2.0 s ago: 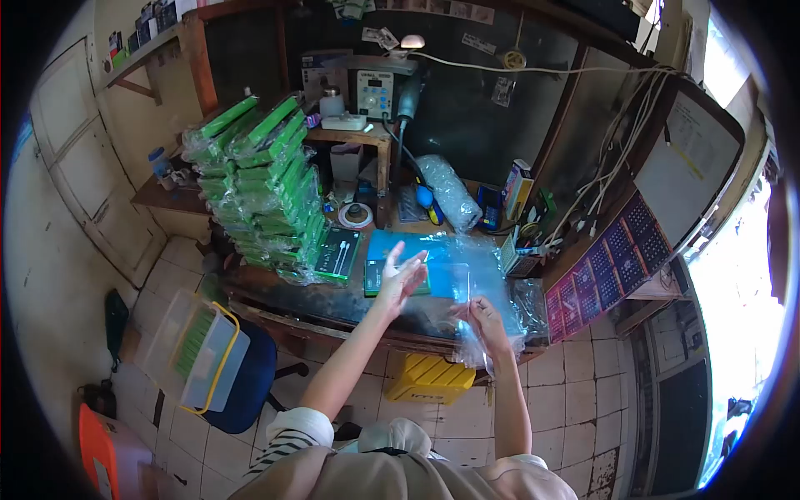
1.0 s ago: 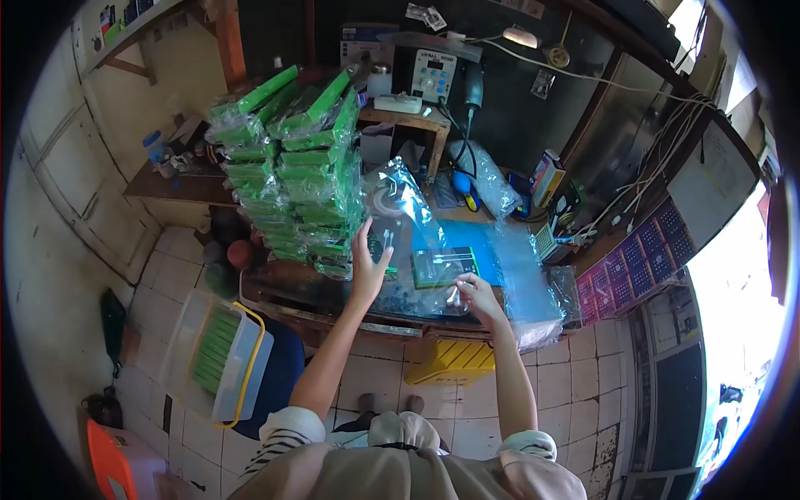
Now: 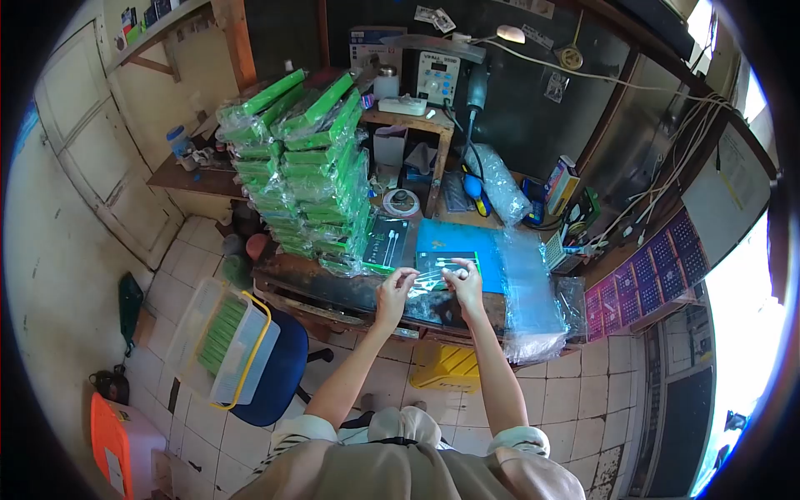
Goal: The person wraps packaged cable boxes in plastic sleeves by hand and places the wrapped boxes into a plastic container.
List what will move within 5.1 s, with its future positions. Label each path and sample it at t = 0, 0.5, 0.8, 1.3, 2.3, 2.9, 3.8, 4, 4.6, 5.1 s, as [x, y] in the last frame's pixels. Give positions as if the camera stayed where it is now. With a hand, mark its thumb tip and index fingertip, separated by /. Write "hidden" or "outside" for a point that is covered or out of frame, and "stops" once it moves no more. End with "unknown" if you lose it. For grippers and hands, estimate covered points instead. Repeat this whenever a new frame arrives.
black and green cable box: [448, 270] [448, 270] [448, 270] [448, 270] [452, 261] [471, 325] [470, 312] stops
clear plastic sleeve: [430, 275] [429, 268] [425, 267] [423, 267] [436, 241] [447, 260] [445, 265] [445, 263] [451, 261] [453, 263]
left hand: [417, 280]/[411, 269] [424, 286]/[410, 269] [410, 271]/[405, 267] [402, 270]/[397, 267] [432, 262]/[423, 264] [436, 264]/[425, 263] [435, 283]/[424, 280] [427, 285]/[421, 282] [436, 293]/[436, 278] [434, 285]/[431, 282]
right hand: [442, 271]/[451, 261] [442, 261]/[450, 257] [434, 276]/[445, 259] [445, 274]/[447, 268] [469, 265]/[485, 263] [460, 302]/[474, 259] [469, 282]/[469, 267] [470, 278]/[470, 264] [476, 280]/[478, 265] [477, 281]/[482, 265]

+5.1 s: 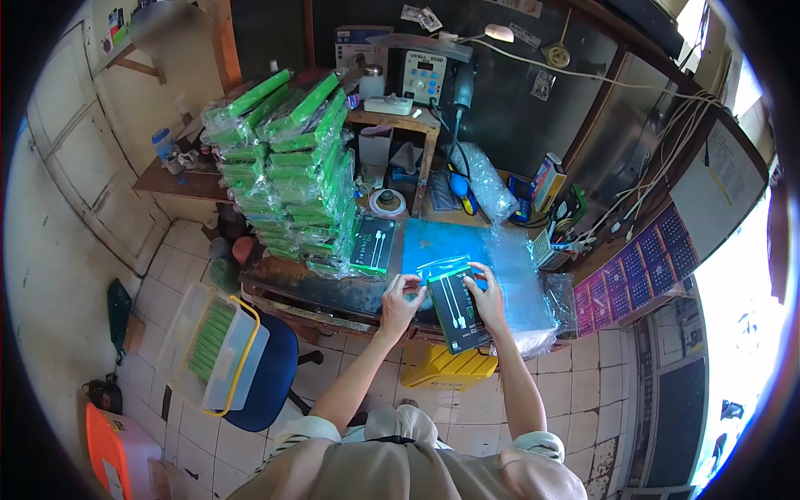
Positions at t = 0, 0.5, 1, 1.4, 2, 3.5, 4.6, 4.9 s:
black and green cable box: [460, 309] [461, 310] [453, 299] [448, 277] [446, 278] [452, 283] [461, 290] [459, 288]
clear plastic sleeve: [441, 262] [446, 266] [445, 257] [449, 246] [450, 247] [446, 247] [428, 247] [432, 242]
left hand: [423, 285]/[420, 282] [427, 290]/[424, 289] [441, 285]/[435, 268] [437, 276]/[429, 260] [439, 280]/[429, 260] [433, 254]/[433, 251] [407, 244]/[388, 243] [408, 243]/[405, 238]
right hand: [466, 280]/[471, 264] [469, 282]/[476, 267] [464, 279]/[476, 267] [470, 268]/[471, 252] [468, 276]/[468, 259] [458, 278]/[475, 248] [468, 266]/[471, 257] [467, 264]/[472, 263]

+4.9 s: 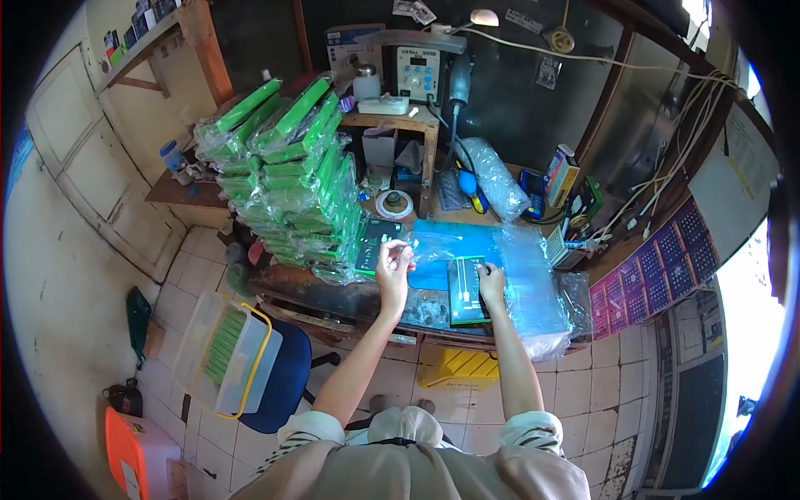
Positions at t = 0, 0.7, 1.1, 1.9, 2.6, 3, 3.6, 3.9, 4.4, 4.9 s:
black and green cable box: [469, 291] [467, 294] [467, 294] [467, 294] [467, 294] [467, 294] [467, 292] [466, 293] [467, 286] [469, 273]
clear plastic sleeve: [434, 247] [454, 247] [438, 244] [425, 220] [430, 260] [439, 257] [427, 238] [437, 251] [435, 253] [464, 251]
left hand: [408, 249]/[405, 244] [444, 255]/[433, 245] [429, 250]/[419, 246] [392, 214]/[389, 216] [423, 275]/[411, 258] [437, 267]/[440, 253] [430, 249]/[422, 248] [453, 271]/[447, 270] [449, 264]/[448, 267] [440, 254]/[439, 257]
right hand: [477, 265]/[483, 264] [469, 245]/[478, 242] [453, 248]/[467, 231] [464, 217]/[461, 211] [452, 261]/[456, 255] [454, 251]/[460, 251] [477, 285]/[489, 276] [473, 286]/[488, 280] [487, 274]/[481, 244] [495, 275]/[492, 261]

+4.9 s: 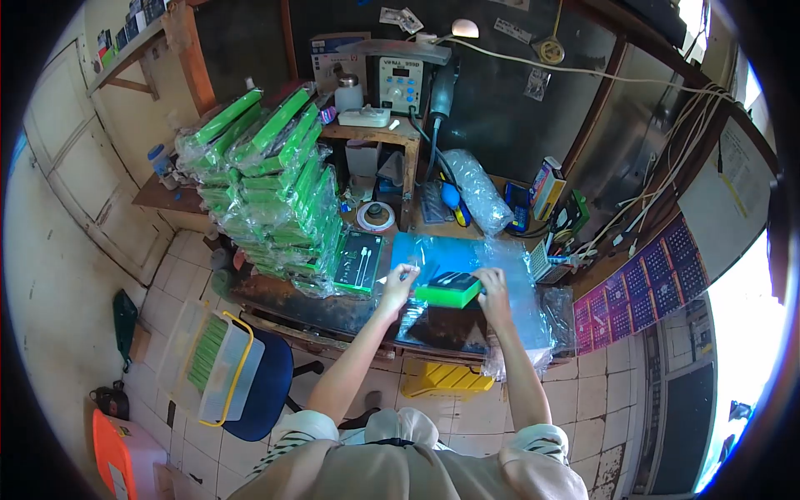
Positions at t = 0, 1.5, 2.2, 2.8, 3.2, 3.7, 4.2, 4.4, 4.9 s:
black and green cable box: [449, 289] [458, 232] [451, 242] [450, 244] [445, 247] [451, 246] [436, 245] [433, 250] [430, 264]
clear plastic sleeve: [444, 266] [403, 278] [403, 282] [408, 292] [407, 296] stops
left hand: [419, 269]/[418, 273] [392, 256]/[390, 247] [392, 267]/[394, 261] [398, 282]/[397, 275] [400, 274]/[395, 268] [411, 275]/[401, 245] [405, 279]/[389, 213] [401, 283]/[393, 212] [405, 277]/[400, 232]
right hand: [476, 291]/[472, 277] [446, 267]/[450, 250] [451, 274]/[450, 254] [452, 277]/[462, 259] [448, 280]/[452, 260] [447, 286]/[464, 250] [449, 283]/[485, 223] [447, 289]/[483, 225] [447, 283]/[468, 245]

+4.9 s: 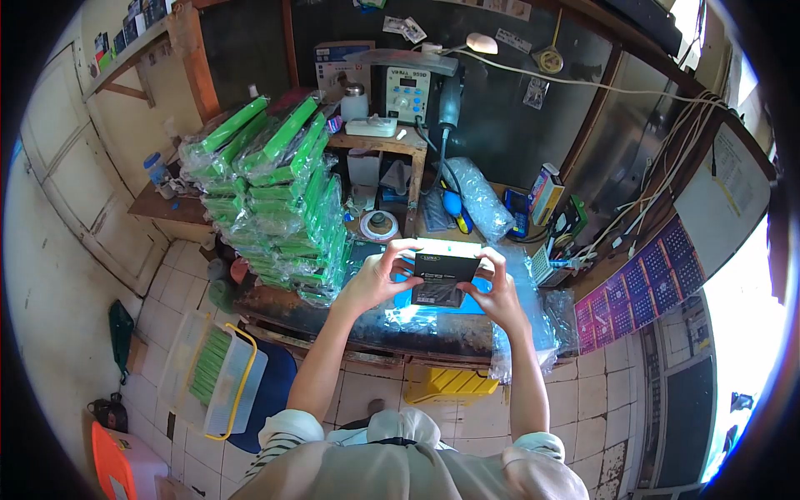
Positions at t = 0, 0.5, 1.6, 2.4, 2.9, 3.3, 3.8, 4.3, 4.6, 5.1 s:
black and green cable box: [444, 271] [443, 275] [412, 291] [443, 288] [437, 302] [434, 295] [434, 285] [434, 289] [437, 284] [433, 282]
clear plastic sleeve: [424, 307] [428, 304] [422, 263] [446, 244] [445, 243] [442, 241] [441, 238] [433, 257] [438, 269] [433, 280]
left hand: [418, 285]/[414, 242] [421, 275]/[416, 258] [432, 223]/[424, 226] [437, 246]/[434, 249] [433, 241]/[431, 243] [416, 245]/[414, 261] [411, 249]/[411, 257] [409, 258]/[403, 260] [431, 301]/[431, 262] [423, 292]/[413, 273]
right hand: [460, 290]/[480, 252] [465, 274]/[472, 259] [428, 273]/[457, 252] [469, 239]/[460, 238] [462, 247]/[458, 252] [464, 253]/[465, 257] [473, 249]/[470, 258] [461, 255]/[463, 268] [457, 264]/[460, 269] [441, 293]/[446, 271]

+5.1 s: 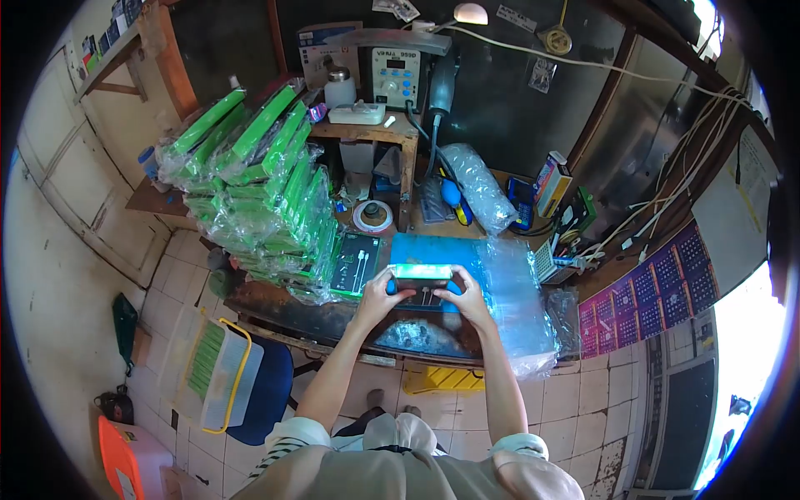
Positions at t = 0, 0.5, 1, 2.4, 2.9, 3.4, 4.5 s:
black and green cable box: [421, 285] [385, 293] [197, 379] [191, 392] [197, 393] stops
clear plastic sleeve: [421, 282] [385, 293] [197, 379] [191, 392] [197, 393] stops
left hand: [414, 293]/[403, 272] [380, 319]/[359, 298] [207, 407]/[206, 400] [200, 393]/[197, 400] [211, 396]/[203, 400] [184, 367]/[177, 356] [223, 184]/[209, 159]
right hand: [433, 294]/[439, 270] [412, 304]/[410, 307] [218, 393]/[231, 388] [206, 402]/[199, 394] [208, 395]/[197, 394] [194, 356]/[185, 348] [241, 165]/[225, 152]

